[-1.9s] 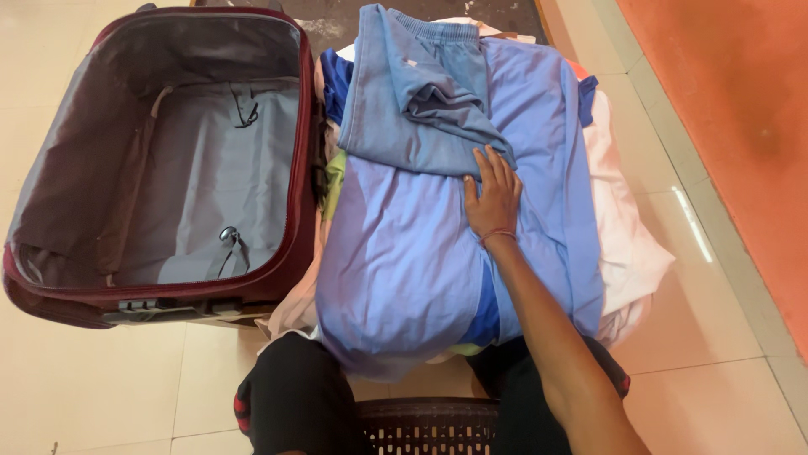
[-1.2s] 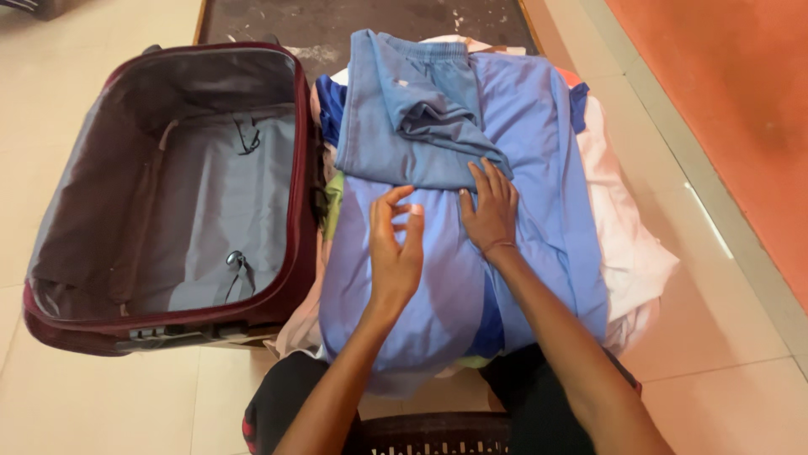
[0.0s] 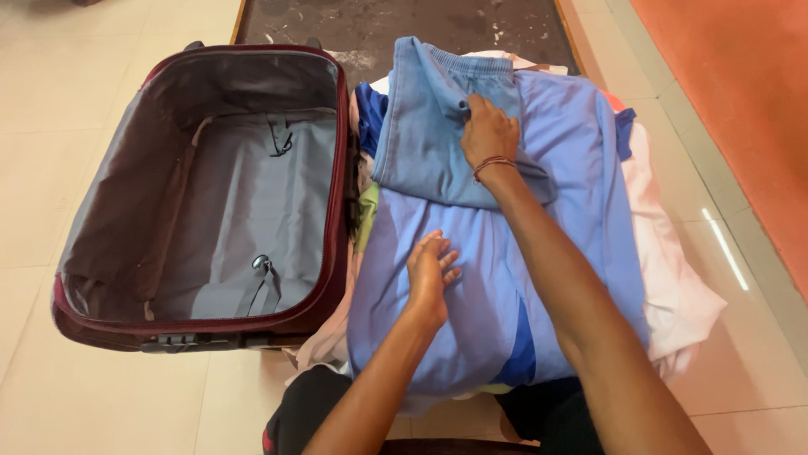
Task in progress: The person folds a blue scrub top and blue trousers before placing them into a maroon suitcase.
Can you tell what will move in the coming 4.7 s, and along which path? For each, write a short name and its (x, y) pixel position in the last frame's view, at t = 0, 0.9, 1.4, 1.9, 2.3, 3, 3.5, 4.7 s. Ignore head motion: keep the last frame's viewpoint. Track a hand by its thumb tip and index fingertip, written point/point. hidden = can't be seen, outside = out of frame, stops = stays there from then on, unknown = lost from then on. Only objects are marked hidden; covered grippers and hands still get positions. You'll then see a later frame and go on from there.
light blue trousers: (444, 133) (461, 186) (467, 221) (465, 251) (467, 258) (456, 245) (450, 254) (453, 243)
left hand: (438, 241)/(440, 232) (390, 219)/(381, 213) (385, 284)/(364, 277) (375, 334)/(352, 323) (371, 342)/(341, 320) (389, 307)/(359, 285) (383, 309)/(359, 289) (394, 307)/(374, 285)
right hand: (470, 119)/(468, 105) (527, 289)/(501, 274) (552, 337)/(522, 320) (531, 363)/(509, 353) (529, 374)/(511, 373) (511, 330)/(510, 301) (496, 327)/(508, 283) (484, 332)/(491, 288)

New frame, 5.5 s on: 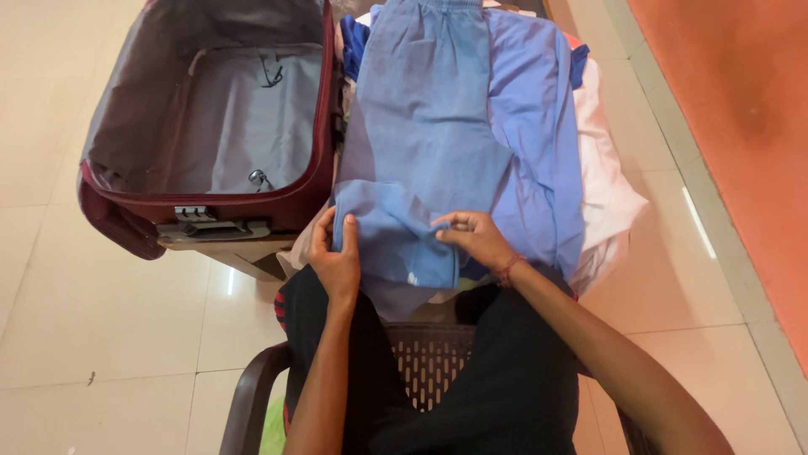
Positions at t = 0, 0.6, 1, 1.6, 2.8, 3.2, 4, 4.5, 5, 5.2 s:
left hand: (349, 216)/(339, 206) (383, 278)/(380, 273) (392, 313)/(382, 302) (412, 316)/(381, 306) (419, 288)/(400, 304) (424, 295)/(407, 314) (375, 238)/(355, 220) (362, 229)/(333, 213) (351, 224)/(341, 222) (352, 223)/(344, 222)
right hand: (439, 235)/(432, 225) (435, 304)/(422, 300) (425, 322)/(411, 301) (420, 314)/(408, 289) (409, 319)/(405, 324) (415, 320)/(430, 327) (417, 321)/(418, 325) (442, 288)/(437, 285) (467, 229)/(464, 196) (468, 231)/(464, 197)

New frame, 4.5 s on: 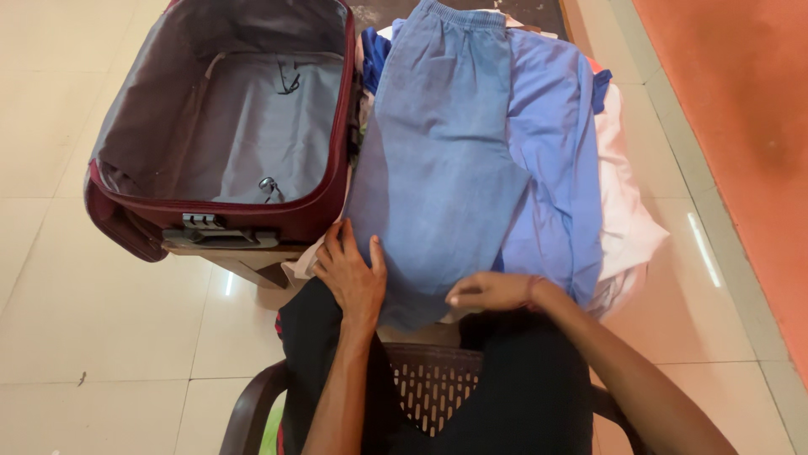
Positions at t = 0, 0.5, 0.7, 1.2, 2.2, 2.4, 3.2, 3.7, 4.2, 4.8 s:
left hand: (374, 239)/(345, 221) (362, 233)/(353, 231) (364, 233)/(355, 231) (396, 247)/(391, 242) (431, 267)/(427, 249) (434, 269)/(429, 251) (440, 271)/(435, 254) (441, 270)/(437, 254) (442, 272)/(439, 255) (419, 266)/(418, 250)
right hand: (452, 304)/(446, 299) (481, 245)/(480, 210) stops

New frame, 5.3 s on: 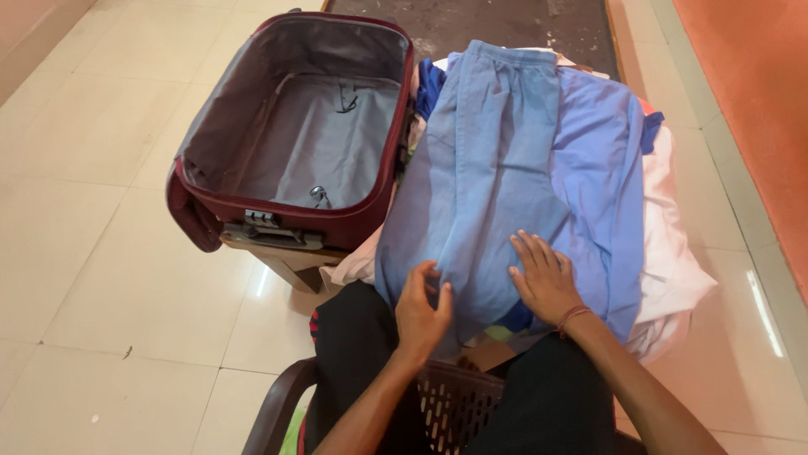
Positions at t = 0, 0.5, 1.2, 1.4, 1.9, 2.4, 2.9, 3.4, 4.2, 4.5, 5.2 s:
light blue trousers: (480, 195) (483, 193) (483, 194) (481, 193) (468, 187) (469, 186) (514, 176) (526, 184) (535, 192) (535, 200) (525, 199)
left hand: (445, 285)/(434, 263) (465, 299)/(460, 275) (483, 304)/(478, 274) (488, 303)/(483, 274) (500, 297)/(493, 268) (498, 293)/(504, 274) (595, 286)/(599, 272) (627, 297)/(634, 287) (406, 241)/(405, 219) (398, 254)/(397, 227) (406, 262)/(407, 234)
right hand: (514, 272)/(515, 239) (514, 268)/(517, 238) (516, 271)/(519, 240) (513, 268)/(515, 239) (468, 206)/(480, 159) (501, 110)/(495, 87) (591, 76)/(610, 62) (639, 115)/(641, 108) (631, 243)/(664, 216) (612, 327)/(656, 303) (583, 320)/(583, 306)

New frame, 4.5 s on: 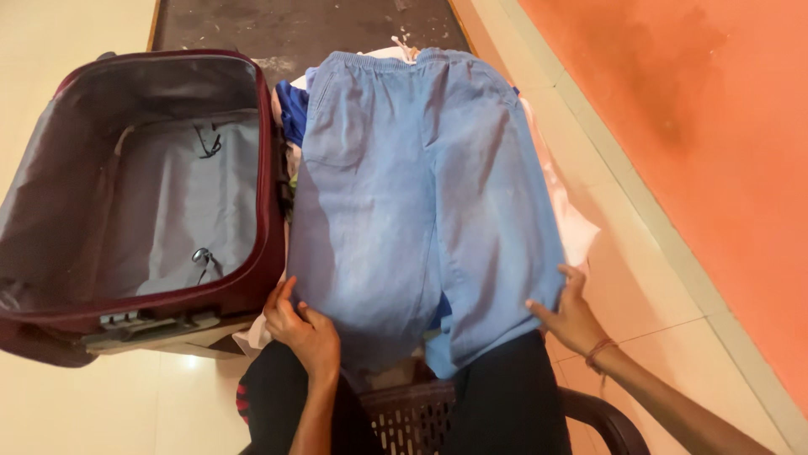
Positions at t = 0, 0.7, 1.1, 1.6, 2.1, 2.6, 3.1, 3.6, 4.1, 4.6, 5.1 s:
light blue trousers: (427, 205) (417, 206) (423, 201) (425, 203) (430, 203) (425, 200) (411, 184) (414, 167) (413, 159) (406, 154) (397, 152)
left hand: (306, 307)/(294, 280) (319, 310)/(309, 281) (317, 305)/(309, 278) (324, 306)/(306, 280) (323, 306)/(301, 280) (313, 298)/(276, 277) (313, 279)/(291, 261) (325, 273)/(311, 254) (324, 269)/(314, 254) (319, 265)/(305, 248) (312, 267)/(298, 254)
right hand: (531, 300)/(559, 263) (504, 304)/(501, 289) (540, 310)/(545, 293) (526, 339)/(546, 299) (566, 353)/(562, 328) (558, 374)/(550, 352) (306, 210)/(331, 169) (315, 132)/(318, 89) (317, 93)/(331, 82) (314, 53)/(322, 78) (289, 58)/(294, 69)

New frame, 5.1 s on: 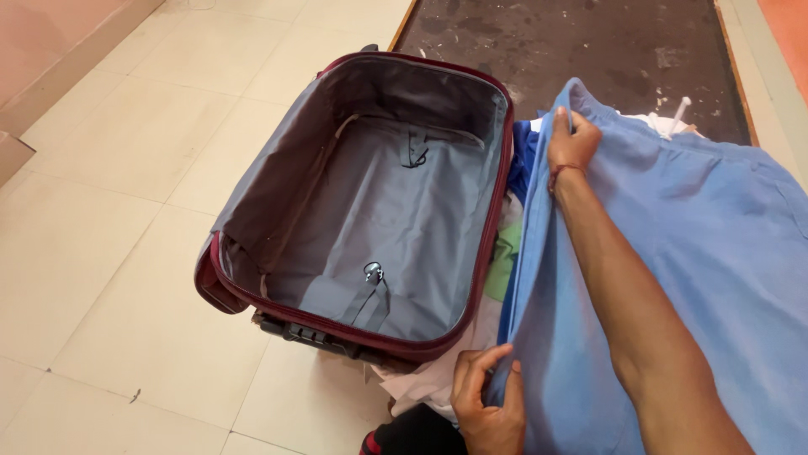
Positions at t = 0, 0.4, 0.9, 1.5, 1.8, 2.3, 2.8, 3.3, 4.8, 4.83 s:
light blue trousers: (675, 278) (660, 280) (679, 323) (675, 365) (664, 348) (651, 336) (652, 336) (660, 356) (652, 336) (652, 337)
left hand: (516, 368)/(508, 347) (505, 363)/(498, 342) (482, 426)/(476, 355) (457, 417)/(451, 378) (466, 423)/(459, 370) (466, 430)/(458, 376) (477, 436)/(459, 374) (501, 447)/(492, 379) outside/(556, 397) outside/(555, 395)
right hand: (560, 108)/(555, 120) (519, 153)/(522, 145) (490, 398)/(492, 344) outside/(459, 448) outside/(424, 436) (417, 443)/(413, 420) outside/(424, 439) outside outside/(493, 428) outside/(498, 430)

